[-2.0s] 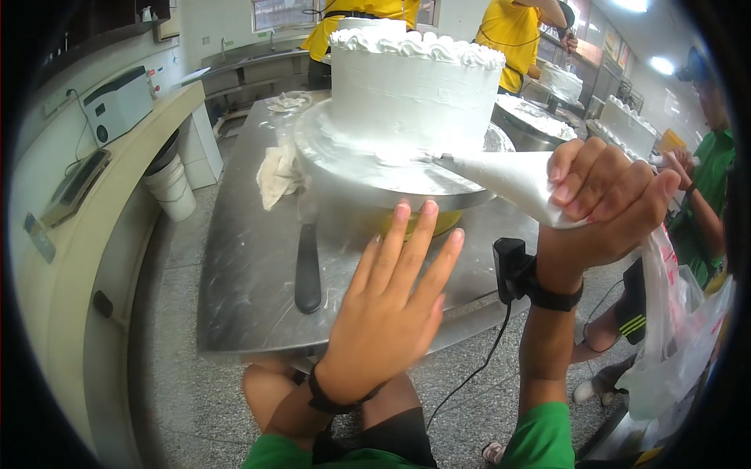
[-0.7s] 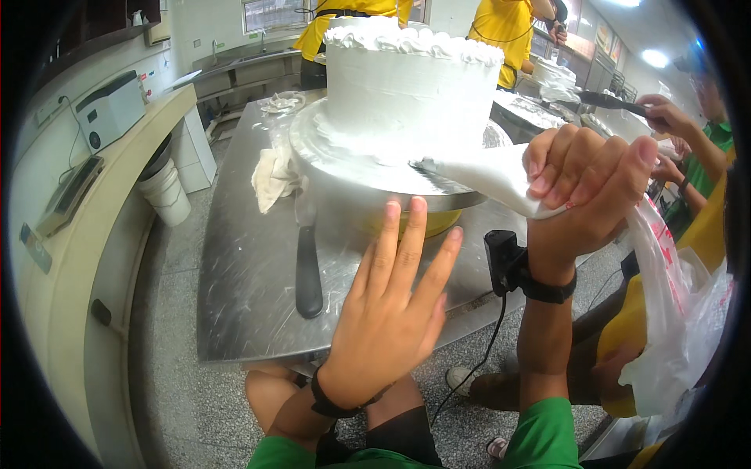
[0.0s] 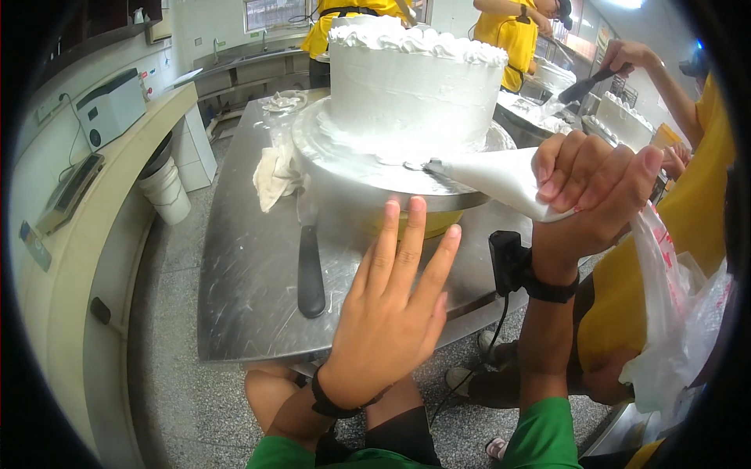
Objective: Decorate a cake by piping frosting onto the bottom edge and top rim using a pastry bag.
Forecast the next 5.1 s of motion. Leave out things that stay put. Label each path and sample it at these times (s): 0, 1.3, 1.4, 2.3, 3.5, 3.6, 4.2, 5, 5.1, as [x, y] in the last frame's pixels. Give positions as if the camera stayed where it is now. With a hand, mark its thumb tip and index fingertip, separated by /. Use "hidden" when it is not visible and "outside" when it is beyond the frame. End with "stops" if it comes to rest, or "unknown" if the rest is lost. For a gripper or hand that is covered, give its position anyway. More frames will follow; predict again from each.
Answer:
white piping bag: [519, 179] [523, 176] [521, 177] [519, 176] [497, 322] [479, 337] [462, 332] [524, 169] [535, 179]
left hand: [438, 296]/[454, 232] [425, 285]/[413, 210] [425, 284]/[413, 209] [418, 285]/[406, 210] [447, 357]/[448, 290] [443, 382]/[451, 306] [425, 368]/[429, 300] [419, 293]/[414, 219] [420, 296]/[421, 224]
right hand: [663, 165]/[595, 202] [659, 179]/[588, 191] [656, 189]/[585, 192] [661, 219]/[591, 188] [654, 293]/[598, 331] [642, 313]/[582, 353] [584, 317]/[551, 306] [645, 168]/[576, 164] [660, 194]/[592, 186]

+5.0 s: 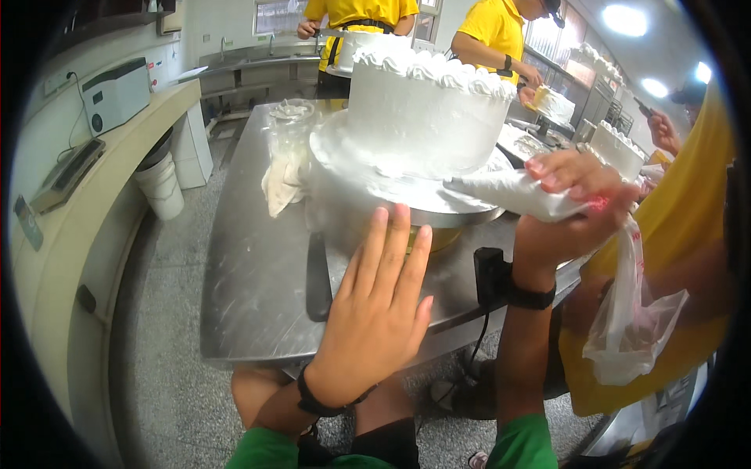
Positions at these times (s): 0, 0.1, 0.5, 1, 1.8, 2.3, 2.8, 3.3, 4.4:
right hand: [632, 197]/[572, 192] [643, 219]/[585, 211] [622, 198]/[567, 197] [616, 190]/[574, 197] [614, 189]/[569, 202] [614, 191]/[568, 189] [612, 210]/[577, 175] [612, 191]/[583, 184] [616, 174]/[572, 185]

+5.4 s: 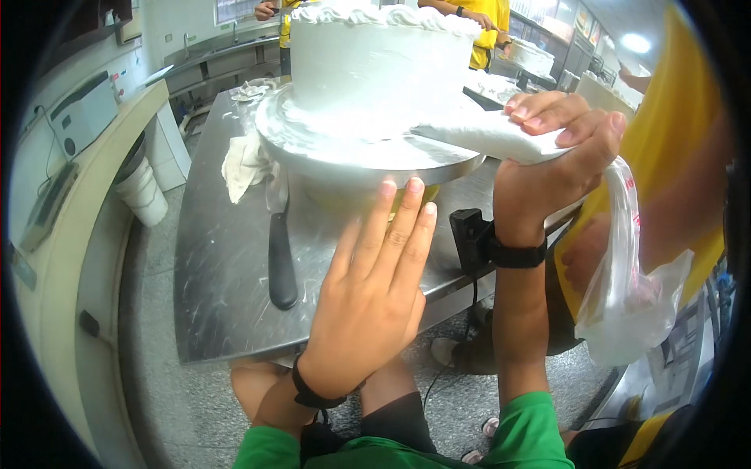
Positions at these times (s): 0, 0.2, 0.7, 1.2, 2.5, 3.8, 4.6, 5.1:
white piping bag: [502, 136] [494, 135] [514, 141] [496, 135] [482, 137] [504, 137] [484, 142] [488, 139]
left hand: [404, 279]/[428, 212] [404, 278]/[427, 213] [399, 278]/[418, 212] [394, 273]/[406, 201] [405, 280]/[414, 208] [407, 283]/[418, 211] unknown
right hand: [615, 126]/[568, 133] [612, 127]/[562, 130] [632, 137]/[575, 144] [623, 124]/[566, 130] [596, 112]/[540, 129] [614, 123]/[565, 140] [596, 116]/[548, 141] [605, 110]/[554, 133]

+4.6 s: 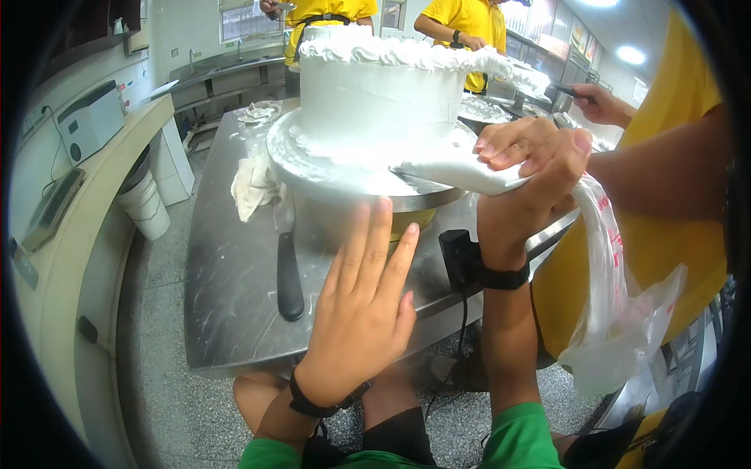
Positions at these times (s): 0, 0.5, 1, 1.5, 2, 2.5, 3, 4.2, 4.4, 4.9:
white piping bag: [474, 170] [478, 167] [498, 167] [488, 166] [481, 166] [489, 165] [497, 165] [451, 159] [448, 159] [475, 169]
right hand: [574, 142]/[531, 167] [583, 136]/[537, 159] [596, 148]/[553, 169] [579, 139]/[534, 165] [578, 134]/[531, 161] [577, 137]/[530, 162] [591, 146]/[539, 166] [536, 124]/[493, 149] [536, 124]/[493, 149] [567, 131]/[518, 156]

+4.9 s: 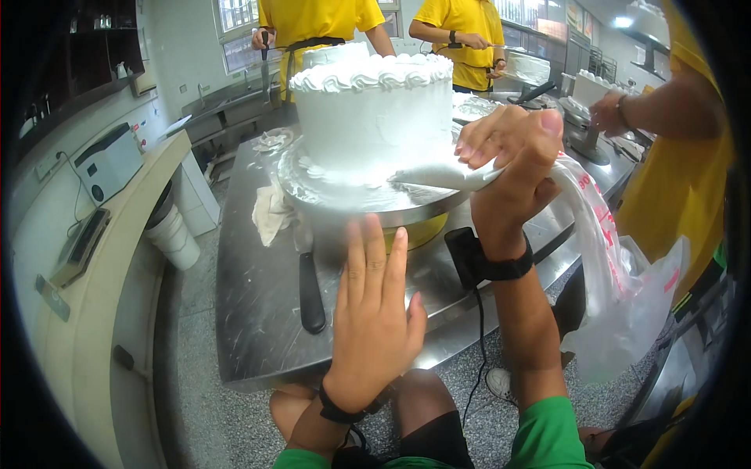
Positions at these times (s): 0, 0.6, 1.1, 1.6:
white piping bag: [462, 175] [464, 179] [467, 171] [489, 170]
right hand: [548, 121]/[506, 154] [540, 123]/[505, 160] [553, 122]/[514, 149] [582, 131]/[538, 158]

